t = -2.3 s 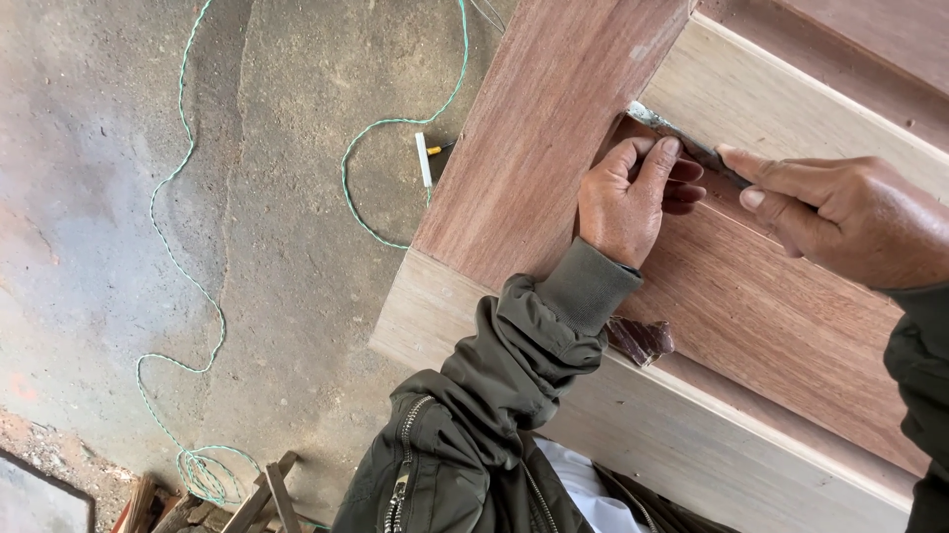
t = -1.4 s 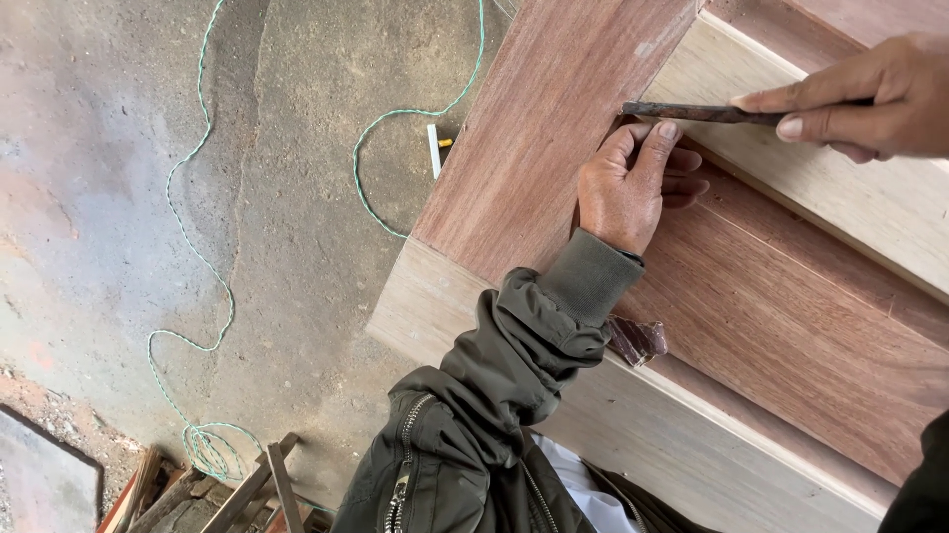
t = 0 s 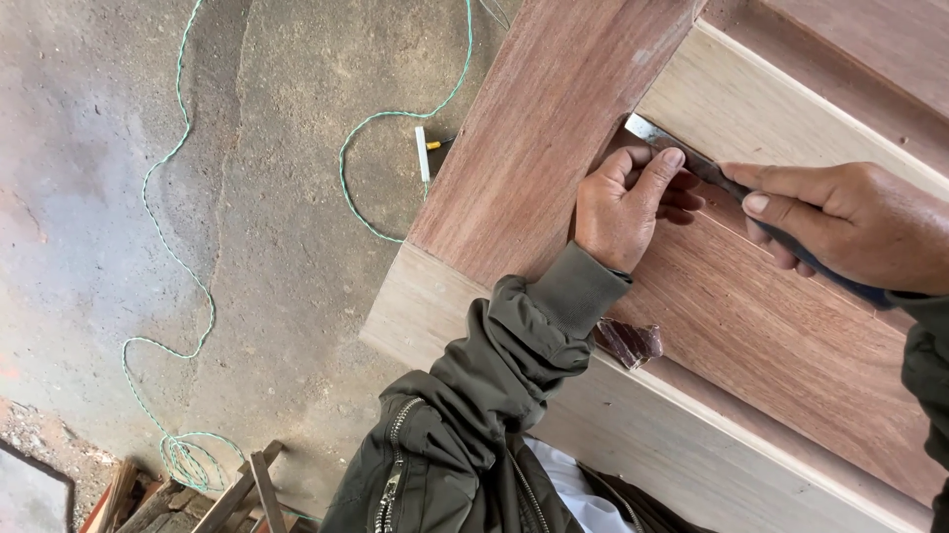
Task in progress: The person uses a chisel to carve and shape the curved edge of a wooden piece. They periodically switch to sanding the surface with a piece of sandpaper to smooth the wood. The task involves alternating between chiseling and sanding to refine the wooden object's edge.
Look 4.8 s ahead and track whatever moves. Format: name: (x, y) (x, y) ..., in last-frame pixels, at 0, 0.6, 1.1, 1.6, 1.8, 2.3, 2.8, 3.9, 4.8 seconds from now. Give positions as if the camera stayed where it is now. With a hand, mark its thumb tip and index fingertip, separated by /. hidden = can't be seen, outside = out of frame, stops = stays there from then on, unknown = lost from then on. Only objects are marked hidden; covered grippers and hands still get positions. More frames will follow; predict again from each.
chisel with dark blue handle: (741, 192) (743, 188) (754, 159) (759, 134) (763, 133) (722, 165) (758, 184) (773, 137) (760, 174)
left hand: (673, 154)/(677, 165) (672, 152)/(678, 161) (667, 141)/(681, 149) (666, 139)/(679, 150) (669, 138)/(681, 150) (668, 153)/(687, 161) (671, 144)/(681, 156) (662, 130)/(679, 144) (667, 154)/(688, 163)
right hand: (756, 209)/(725, 162) (757, 201)/(720, 158) (772, 168)/(730, 140) (776, 143)/(727, 131) (780, 143)/(731, 128) (749, 219)/(726, 152) (763, 210)/(724, 153) (836, 177)/(772, 115) (807, 218)/(764, 161)

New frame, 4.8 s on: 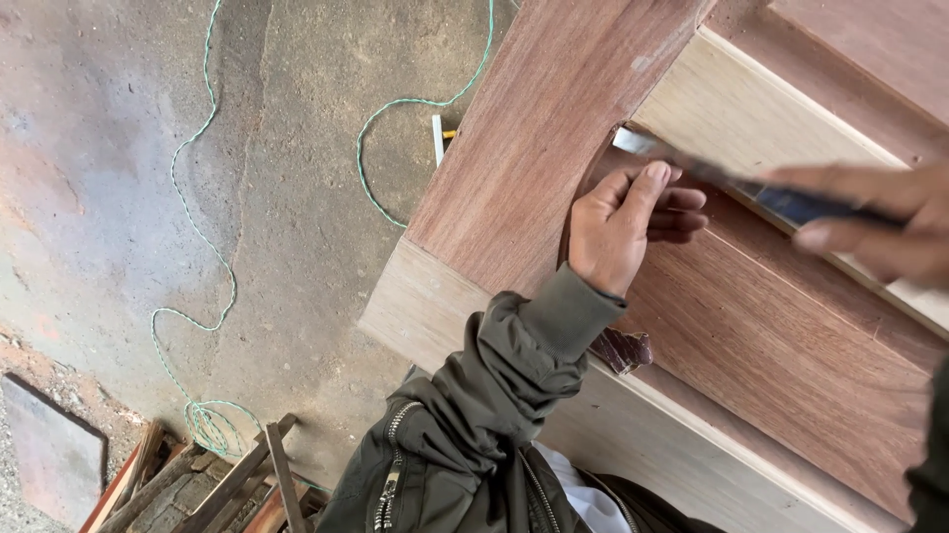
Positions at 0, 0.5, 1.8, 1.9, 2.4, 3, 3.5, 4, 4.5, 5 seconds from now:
chisel with dark blue handle: (756, 191) (632, 262) (600, 256) (601, 259) (592, 252) (582, 248) (570, 260) (574, 255) (625, 277) (742, 223)
left hand: (656, 169)/(679, 178) (632, 204)/(625, 211) (614, 191)/(608, 205) (615, 191)/(609, 207) (613, 182)/(603, 198) (606, 182)/(597, 196) (605, 193)/(593, 207) (591, 174)/(588, 171) (597, 183)/(583, 191) (666, 172)/(667, 193)
right hand: (801, 240)/(762, 178) (637, 305)/(638, 247) (594, 298)/(612, 239) (596, 298)/(612, 237) (583, 289)/(606, 233) (569, 285)/(599, 231) (568, 295)/(587, 238) (567, 295)/(591, 238) (608, 334)/(649, 278) (758, 280)/(763, 213)

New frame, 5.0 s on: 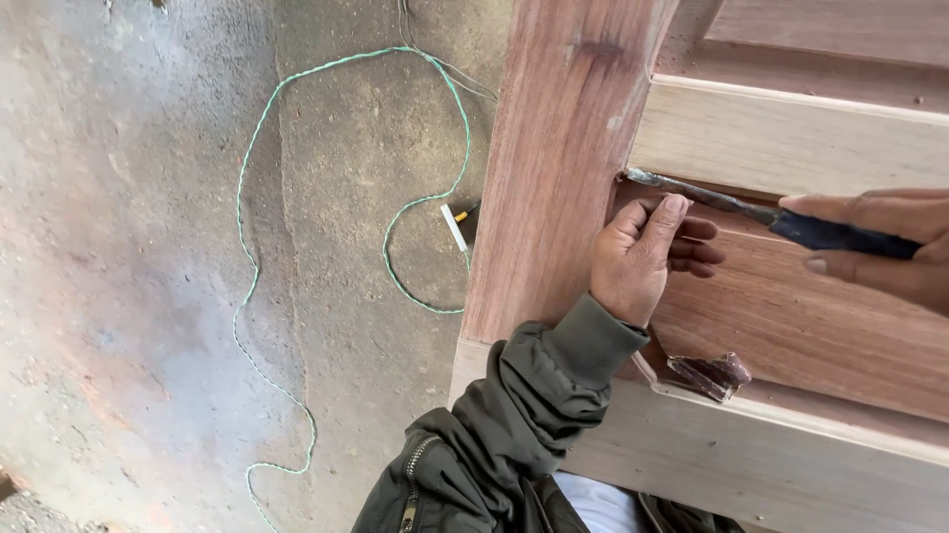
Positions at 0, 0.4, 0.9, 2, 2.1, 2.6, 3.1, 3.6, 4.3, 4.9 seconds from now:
chisel with dark blue handle: (771, 218) (773, 190) (764, 157) (837, 309) (827, 326) (679, 301) (683, 291) (656, 307) (770, 333) (880, 374)
left hand: (678, 200)/(686, 215) (671, 185)/(690, 199) (661, 176)/(689, 189) (607, 217)/(598, 199) (614, 191)/(600, 186) (644, 231)/(634, 229) (649, 217)/(639, 225) (637, 217)/(629, 231) (638, 228)/(630, 175) (612, 353)/(638, 326)
right hand: (815, 263)/(788, 201) (838, 227)/(783, 165) (860, 184)/(775, 140) (871, 356)/(851, 315) (858, 374)/(845, 332) (676, 355)/(662, 299) (679, 345)/(662, 291) (652, 350)/(647, 292) (761, 395)/(743, 329) (841, 433)/(848, 373)

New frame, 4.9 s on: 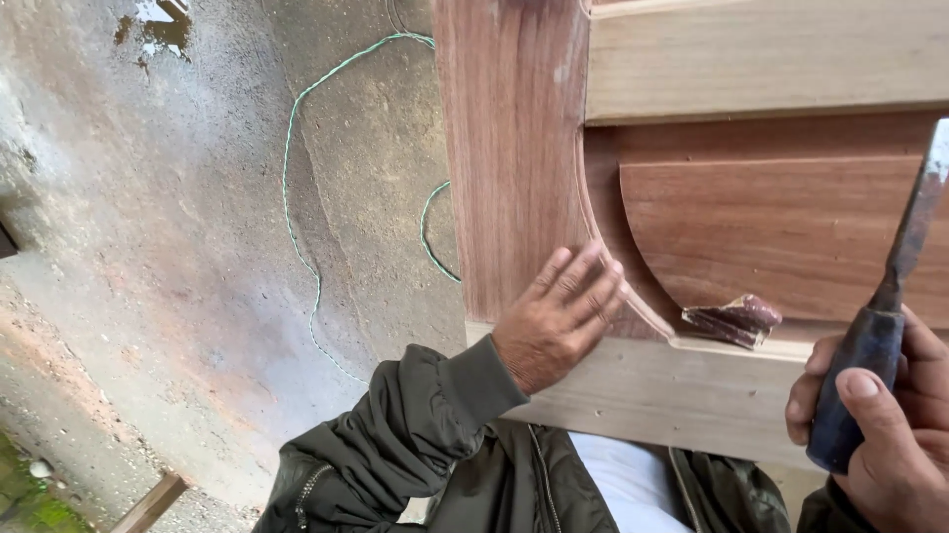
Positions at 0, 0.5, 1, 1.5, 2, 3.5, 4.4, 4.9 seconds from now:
chisel with dark blue handle: (887, 301) (921, 292) (948, 284) stops
folded maroon sandpaper: (733, 320) (733, 320) (672, 328) (667, 334) (648, 352) (631, 286) (598, 193) (620, 258)
left hand: (606, 317)/(628, 284) (594, 289)/(606, 248) (510, 238)/(476, 189) (570, 306)/(564, 286) (631, 365)/(627, 315) (499, 236)/(474, 192) (498, 234)/(483, 196) (500, 234)/(485, 198)

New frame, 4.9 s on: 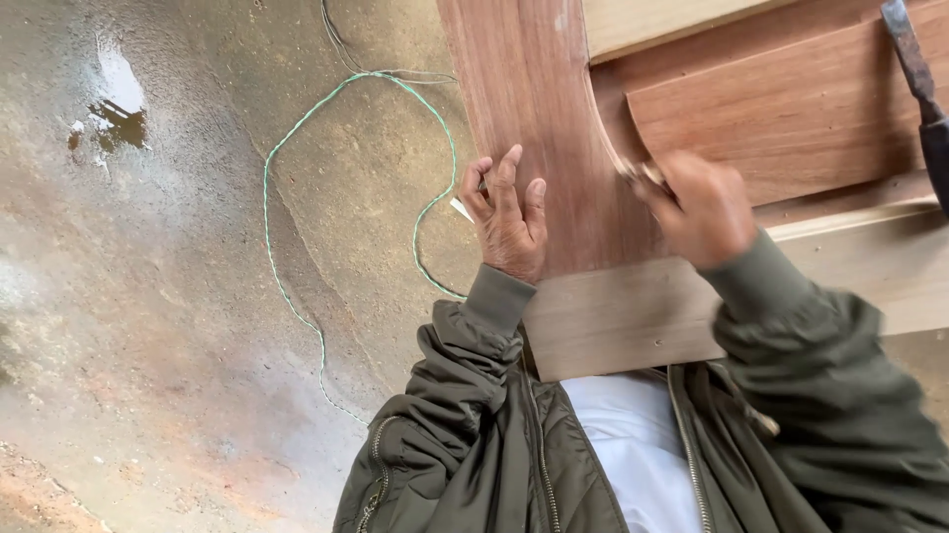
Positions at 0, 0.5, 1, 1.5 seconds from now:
folded maroon sandpaper: (647, 176) (667, 202) (692, 220) (641, 172)
right hand: (635, 174)/(657, 174) (665, 201)/(678, 203) (694, 223)/(695, 217) (649, 187)/(667, 194)

